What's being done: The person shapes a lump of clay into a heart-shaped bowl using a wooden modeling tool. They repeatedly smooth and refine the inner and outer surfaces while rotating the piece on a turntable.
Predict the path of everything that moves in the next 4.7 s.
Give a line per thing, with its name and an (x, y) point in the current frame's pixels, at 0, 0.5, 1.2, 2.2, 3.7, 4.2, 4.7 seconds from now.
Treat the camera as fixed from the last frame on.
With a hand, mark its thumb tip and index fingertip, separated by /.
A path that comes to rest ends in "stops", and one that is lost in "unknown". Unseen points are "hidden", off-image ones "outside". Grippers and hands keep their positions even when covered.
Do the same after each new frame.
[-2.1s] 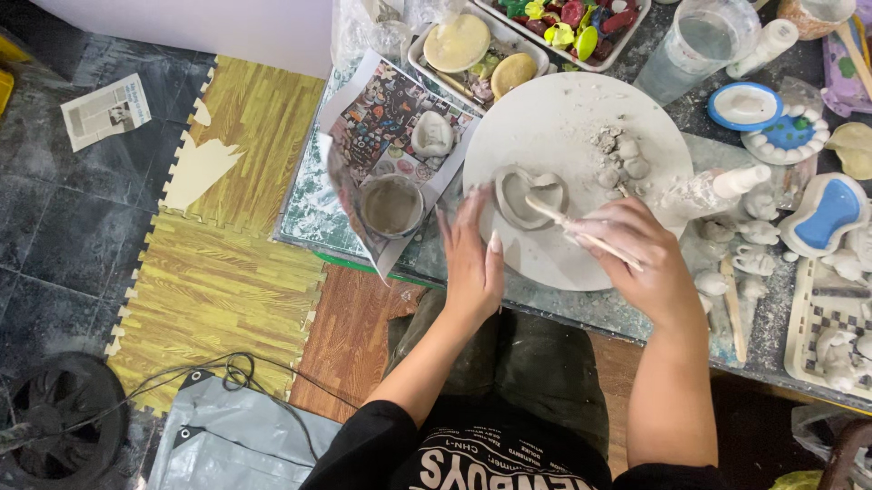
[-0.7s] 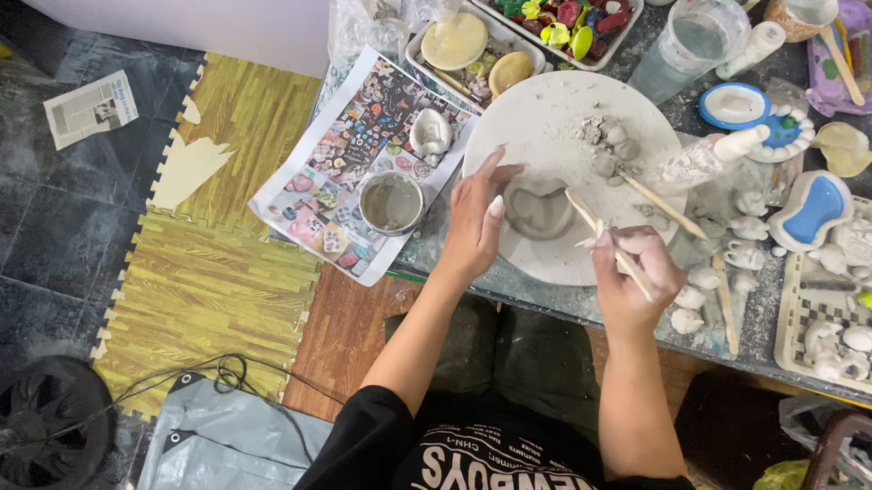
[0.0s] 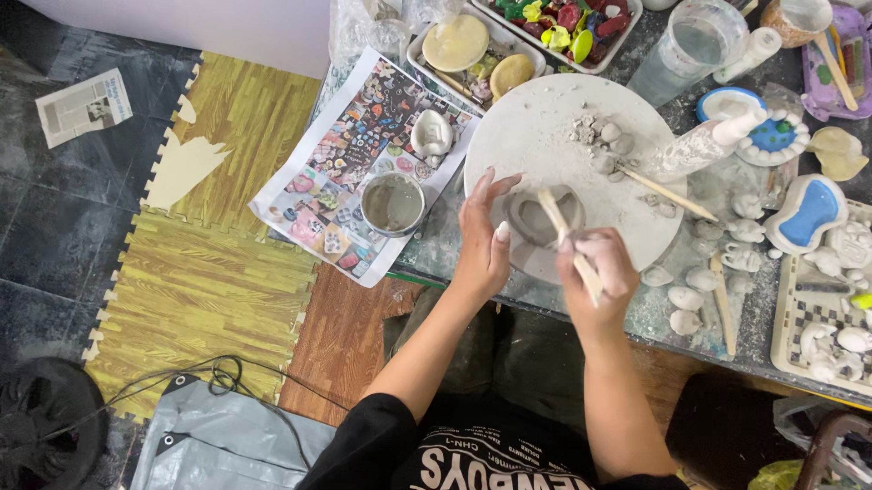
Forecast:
wooden modeling tool: (570, 246) (576, 255) (585, 244) (577, 244) (569, 242) (580, 232) (604, 247)
left hand: (505, 226)/(489, 169) (503, 227)/(488, 171) (530, 258)/(501, 216) (515, 251)/(500, 206) stops
right hand: (560, 231)/(574, 246) (572, 233)/(575, 250) (579, 236)/(579, 249) (569, 241)/(573, 243) (564, 234)/(573, 246) (579, 223)/(579, 236) (597, 231)/(595, 246)

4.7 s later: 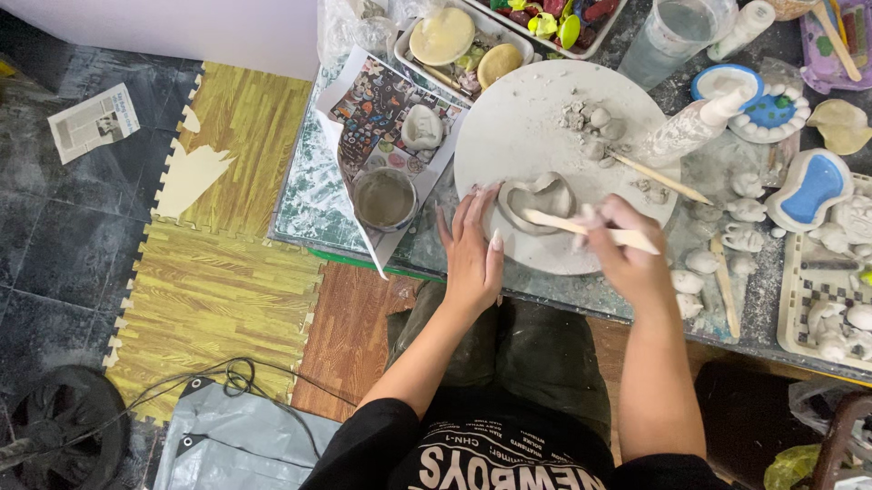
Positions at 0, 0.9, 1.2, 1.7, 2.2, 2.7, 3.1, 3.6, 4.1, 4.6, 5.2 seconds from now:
wooden modeling tool: (590, 231) (580, 249) (576, 243) (574, 232) (588, 241) (579, 234) (579, 243) (599, 243) (637, 253) (644, 253) (586, 239)
left hand: (498, 235)/(484, 191) (504, 227)/(505, 189) (507, 229)/(505, 189) (507, 231)/(504, 189) (507, 231)/(503, 191) (510, 232)/(504, 189) (510, 238)/(504, 192) (510, 239)/(503, 193) (490, 216)/(493, 178) (491, 187)/(500, 169) (513, 206)/(526, 168)
right hand: (583, 216)/(582, 231) (583, 223)/(588, 252) (568, 223)/(584, 250) (570, 220)/(588, 239) (588, 216)/(597, 244) (573, 226)/(592, 240) (578, 225)/(594, 244) (602, 224)/(608, 246) (651, 231)/(631, 243) (654, 237)/(635, 237) (581, 219)/(593, 241)

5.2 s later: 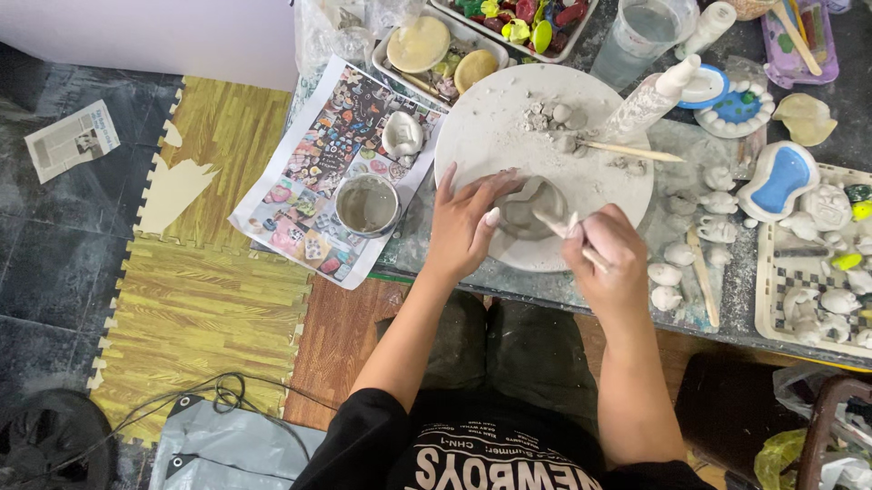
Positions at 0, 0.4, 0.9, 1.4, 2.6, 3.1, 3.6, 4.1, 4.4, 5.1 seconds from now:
wooden modeling tool: (572, 241) (558, 233) (573, 255) (568, 238) (669, 247) (672, 239) (662, 254) (573, 297) (580, 293) (655, 240)
small cup of clay slip: (367, 206) (367, 206) (367, 206) (367, 206) (367, 206) (366, 207) (447, 220) (519, 247) (525, 250) (465, 226)
left hand: (500, 211)/(511, 173) (500, 209)/(508, 171) (499, 212)/(507, 172) (499, 212)/(507, 174) (467, 219)/(464, 211) (405, 220)/(327, 182) (488, 257)/(417, 184) (533, 282)/(493, 209) (538, 288)/(500, 213) (501, 256)/(429, 194)
right hand: (566, 221)/(579, 242) (552, 231)/(567, 239) (564, 240)/(573, 253) (554, 240)/(570, 245) (670, 240)/(671, 240) (699, 232)/(674, 253) (681, 248)/(664, 263) (561, 286)/(578, 290) (562, 285)/(571, 291) (659, 225)/(650, 243)

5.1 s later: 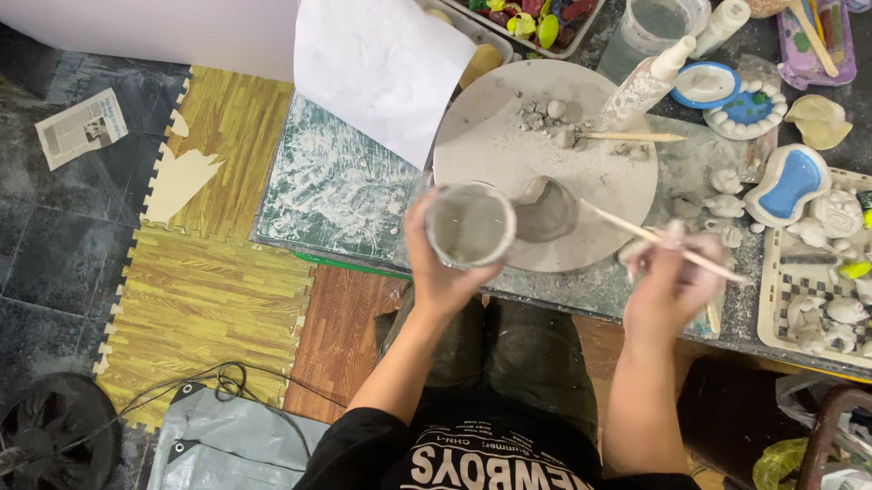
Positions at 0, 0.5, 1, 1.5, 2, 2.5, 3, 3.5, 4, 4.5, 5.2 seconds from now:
wooden modeling tool: (665, 242) (577, 241) (581, 232) (577, 244) (595, 244) (586, 234) (588, 220) (628, 215) (632, 215) (709, 213) (677, 221)
heart-shaped clay bowl: (544, 210) (544, 210) (544, 210) (544, 210) (544, 210) (544, 210) (544, 210) (544, 210) (544, 210) (582, 197) (557, 202)
small cup of clay slip: (470, 226) (453, 212) (458, 214) (453, 212) (458, 200) (417, 152) (371, 167) (376, 168) stops
left hand: (506, 256)/(434, 193) (493, 233)/(418, 181) (498, 235)/(422, 184) (493, 232)/(418, 180) (498, 226)/(424, 172) (458, 172)/(380, 132) (407, 170)/(337, 159) (415, 181)/(335, 163) (530, 247)/(492, 184) (575, 242)/(567, 150) (534, 243)/(544, 153)
right hand: (670, 227)/(660, 245) (559, 236)/(574, 243) (570, 230)/(584, 239) (564, 235)/(579, 247) (586, 230)/(601, 239) (584, 232)/(594, 238) (588, 217)/(591, 218) (628, 205)/(622, 214) (639, 207)/(638, 209) (710, 193)/(712, 219) (678, 214)/(684, 225)

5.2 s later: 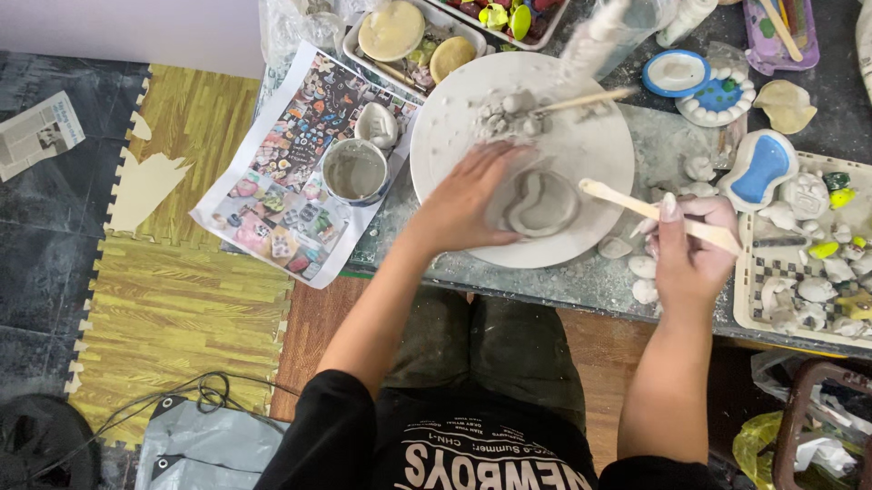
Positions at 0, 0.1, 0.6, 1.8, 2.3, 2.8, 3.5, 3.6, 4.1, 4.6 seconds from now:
wooden modeling tool: (659, 215) (632, 216) (586, 220) (593, 230) (550, 238) (554, 255) (579, 251) (576, 252) (548, 231) (522, 230)
heart-shaped clay bowl: (540, 201) (523, 206) (509, 204) (508, 206) (507, 207) (508, 216) (466, 208) (467, 206) (469, 210) (488, 215)
left hand: (518, 241)/(525, 149) (506, 246)/(508, 154) (511, 242)/(505, 162) (513, 242)/(504, 168) (512, 242)/(505, 167) (509, 244)/(502, 174) (457, 233)/(426, 164) (454, 231)/(427, 164) (453, 225)/(418, 185) (480, 250)/(450, 212)
right hand: (660, 208)/(666, 219) (635, 211)/(638, 215) (588, 211)/(589, 220) (604, 223)/(608, 233) (548, 225)/(561, 248) (561, 238)/(569, 259) (595, 244)/(592, 260) (592, 245)/(590, 259) (547, 236)/(556, 240) (520, 230)/(530, 241)

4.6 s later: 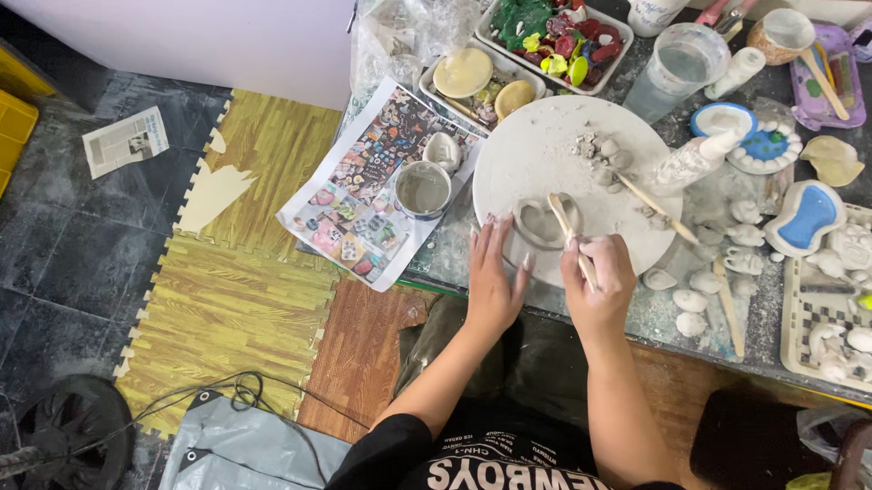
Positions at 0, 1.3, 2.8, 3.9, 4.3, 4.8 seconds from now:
wooden modeling tool: (572, 241) (575, 243) (603, 239) (559, 233) (562, 237) (584, 250)
right hand: (570, 241)/(580, 251) (570, 241)/(582, 245) (606, 238)/(612, 250) (557, 239)/(566, 236) (563, 246)/(570, 238) (587, 255)/(591, 255)

